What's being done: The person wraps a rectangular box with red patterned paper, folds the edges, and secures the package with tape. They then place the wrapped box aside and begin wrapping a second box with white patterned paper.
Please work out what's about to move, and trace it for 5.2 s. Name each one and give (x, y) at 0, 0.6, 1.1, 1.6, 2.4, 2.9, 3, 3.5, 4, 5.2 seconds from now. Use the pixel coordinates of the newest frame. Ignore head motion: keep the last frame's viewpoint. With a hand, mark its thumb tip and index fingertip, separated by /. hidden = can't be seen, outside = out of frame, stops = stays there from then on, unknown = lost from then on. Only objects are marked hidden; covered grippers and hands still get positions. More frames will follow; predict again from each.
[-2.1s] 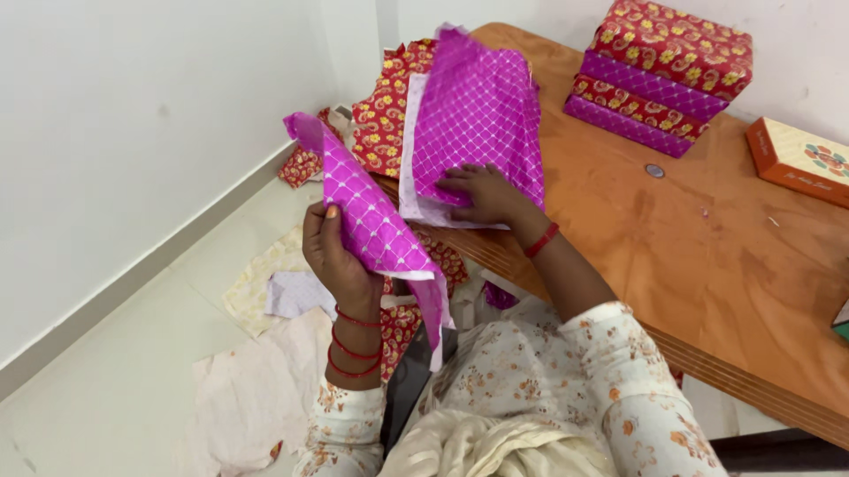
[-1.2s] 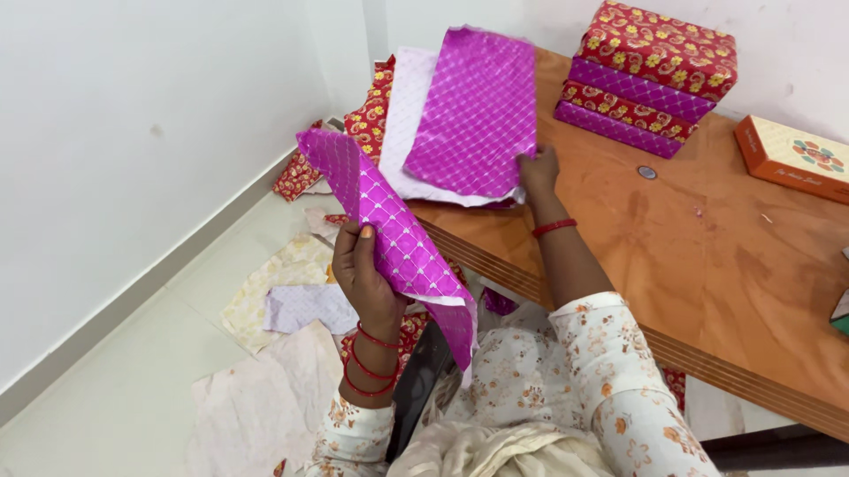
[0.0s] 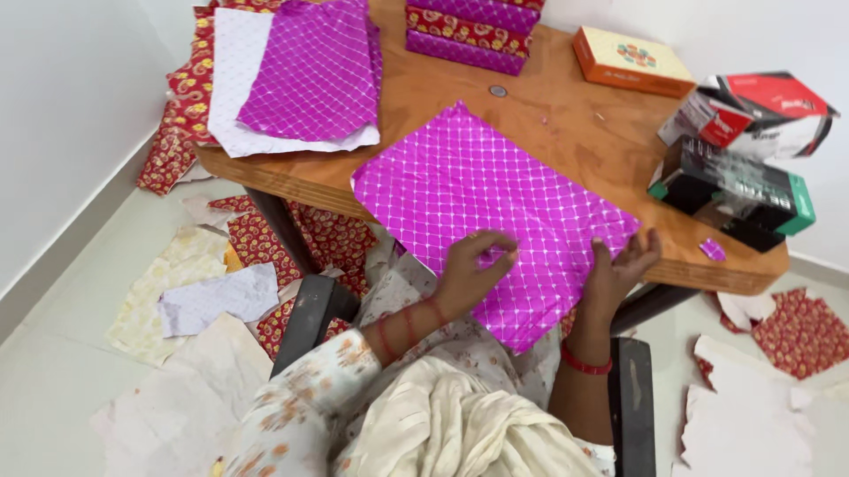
large purple wrapping sheet with white back: (497, 212) (509, 203) (496, 197) (539, 155) (531, 159) (530, 167) (530, 167) (533, 163) (512, 142) (508, 142)
left hand: (513, 257)/(515, 245) (447, 262)/(454, 258) (444, 253)/(441, 236) (435, 212)/(411, 186) (404, 118)/(395, 85) (395, 128)/(386, 104) (391, 132)/(381, 106) (465, 182)/(460, 153) (455, 182)/(449, 151) (510, 202)/(508, 166)
right hand: (597, 242)/(645, 226) (456, 307)/(469, 253) (488, 265)/(491, 251) (694, 188)/(698, 202) (666, 207)/(675, 205) (671, 204)/(676, 202) (671, 204)/(674, 203) (669, 205)/(669, 204) (650, 210)/(667, 196) (538, 179)/(569, 154)

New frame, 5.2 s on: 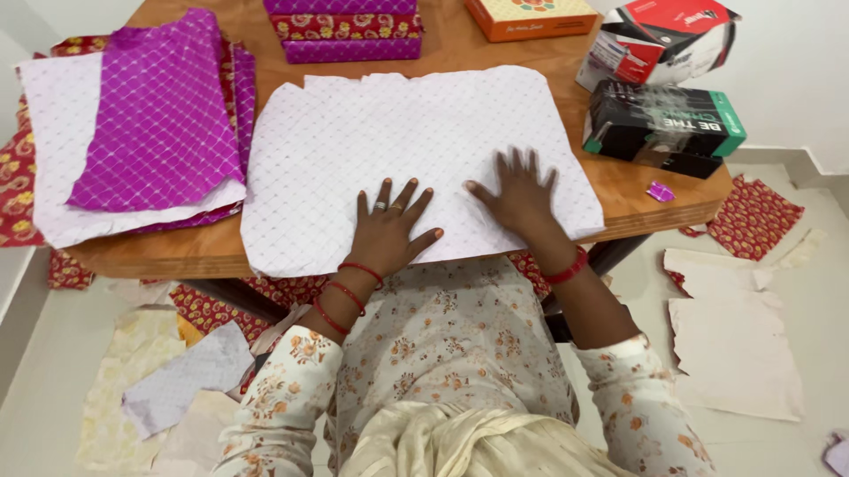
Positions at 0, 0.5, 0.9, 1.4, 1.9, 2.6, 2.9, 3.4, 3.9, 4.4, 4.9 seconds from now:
large purple wrapping sheet with white back: (418, 166) (411, 171) (414, 185) (410, 188) (411, 184) (413, 181) (417, 184) (428, 173) stops
left hand: (439, 233)/(427, 191) (441, 236)/(428, 194) (423, 169)/(407, 132) (423, 176)/(408, 140) (422, 176)/(407, 142) (426, 172)/(411, 136) (428, 172)/(412, 133) (354, 114)/(332, 93) (314, 95)/(295, 90) (306, 82)/(301, 56) (284, 73)/(264, 44)
right hand: (463, 194)/(489, 154) (493, 128)/(515, 101) (500, 130)/(520, 107) (508, 102)/(526, 96) (533, 63)/(543, 48) (487, 106)/(508, 85) (472, 112)/(493, 84) (422, 142)/(434, 107) stops

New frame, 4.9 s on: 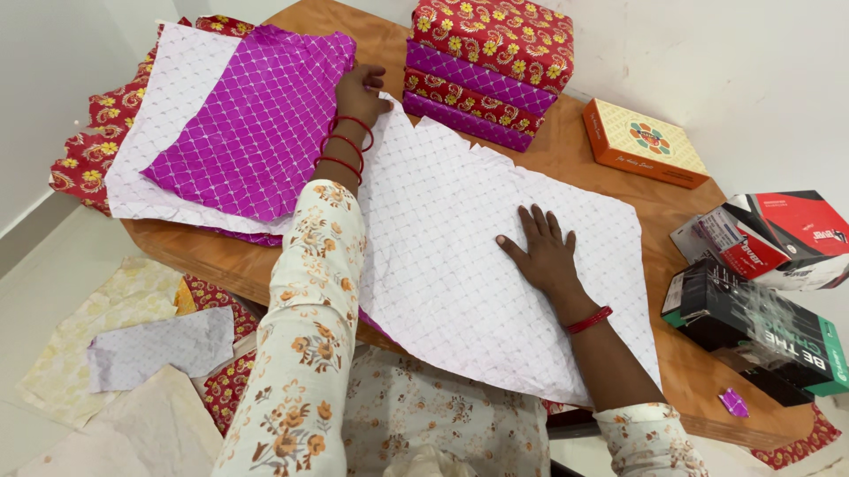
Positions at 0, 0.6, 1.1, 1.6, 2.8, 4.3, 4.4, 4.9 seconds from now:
left hand: (390, 106)/(384, 73) (382, 104)/(388, 87) (414, 124)/(416, 104) (409, 128)/(419, 99) (434, 159)/(395, 139) (437, 162)/(405, 124) (436, 164)/(411, 128) (435, 168)/(407, 136)

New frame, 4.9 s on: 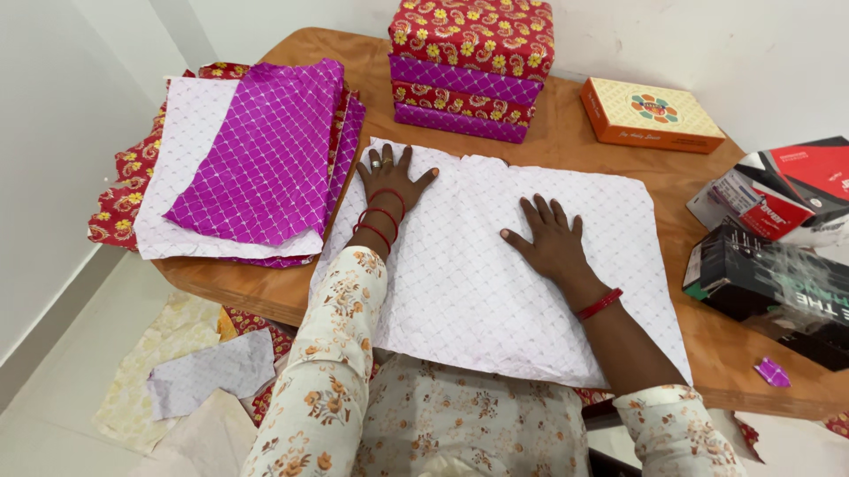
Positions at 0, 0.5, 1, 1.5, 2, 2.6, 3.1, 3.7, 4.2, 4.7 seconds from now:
large purple wrapping sheet with white back: (497, 262) (491, 253) (491, 257) (489, 258) (480, 254) (489, 252) (497, 252) (516, 267) (525, 263) (520, 276)
left hand: (435, 173)/(406, 147) (487, 205)/(469, 170) (486, 212)/(471, 171) (490, 211)/(470, 172) (489, 209)/(469, 172) (511, 254)/(506, 221) (426, 260)/(401, 216) (434, 292)/(411, 249) (311, 291)/(306, 286) (336, 303)/(331, 289)
right hand: (504, 235)/(525, 201) (502, 232)/(524, 197) (476, 204)/(491, 169) (506, 205)/(526, 171) (540, 216)/(572, 187) (509, 262)/(535, 221) (514, 260)/(542, 220) (518, 325)/(560, 283) (586, 336)/(624, 308) (584, 340)/(623, 309)

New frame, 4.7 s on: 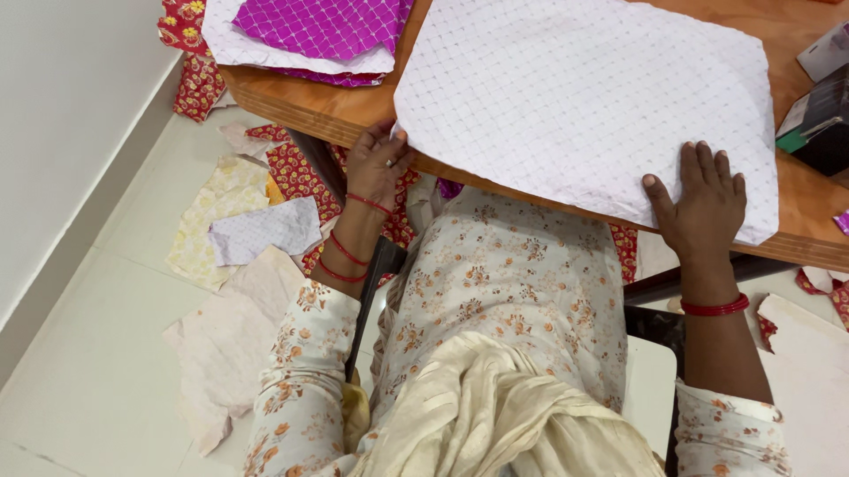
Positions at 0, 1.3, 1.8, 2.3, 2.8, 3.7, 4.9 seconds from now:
large purple wrapping sheet with white back: (590, 106) (581, 99) (589, 86) (587, 89) (577, 103) (573, 99) (583, 99)
left hand: (399, 131)/(392, 123) (567, 167)/(560, 139) (578, 176)/(575, 139) (493, 151)/(482, 104) (415, 156)/(373, 120) (482, 171)/(464, 129) (421, 156)/(377, 128)
right hand: (645, 178)/(689, 152) (638, 177)/(682, 147) (591, 172)/(618, 145) (686, 179)/(706, 162) (830, 226)/(835, 217) (768, 239)/(785, 246) (772, 198)/(804, 181)

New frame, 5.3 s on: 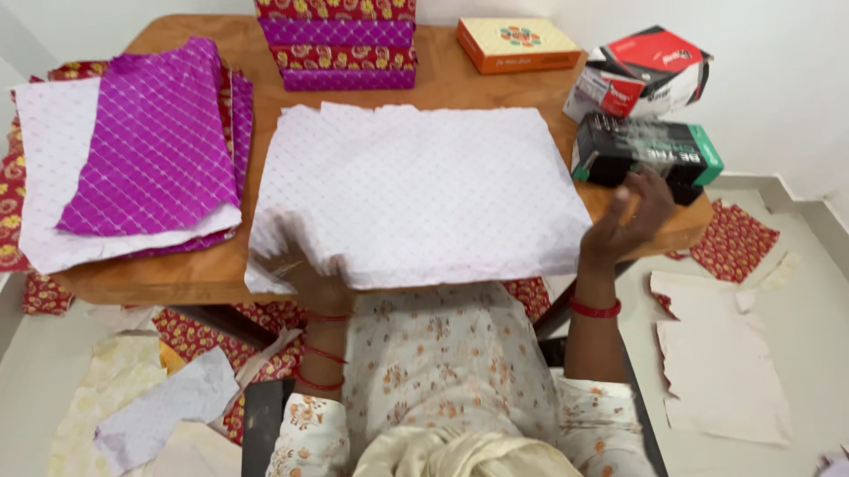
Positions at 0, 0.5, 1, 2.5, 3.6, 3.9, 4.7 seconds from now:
large purple wrapping sheet with white back: (418, 192) (399, 198) (400, 210) (408, 200) (405, 187) stops
cream and orange sweets box: (519, 42) (519, 42) (502, 53) (518, 16) (406, 165) (404, 159) (402, 158)
left hand: (342, 257)/(291, 227) (467, 277)/(459, 222) (454, 273)/(457, 241) (470, 272)/(459, 220) (362, 214)/(349, 193) (354, 213)/(348, 195) (355, 214)/(360, 200)
right hand: (616, 190)/(628, 178) (486, 113)/(496, 95) (474, 98)/(475, 91) (539, 50)/(561, 50) (475, 211)/(489, 189) (486, 235)/(491, 199) (468, 251)/(472, 204)

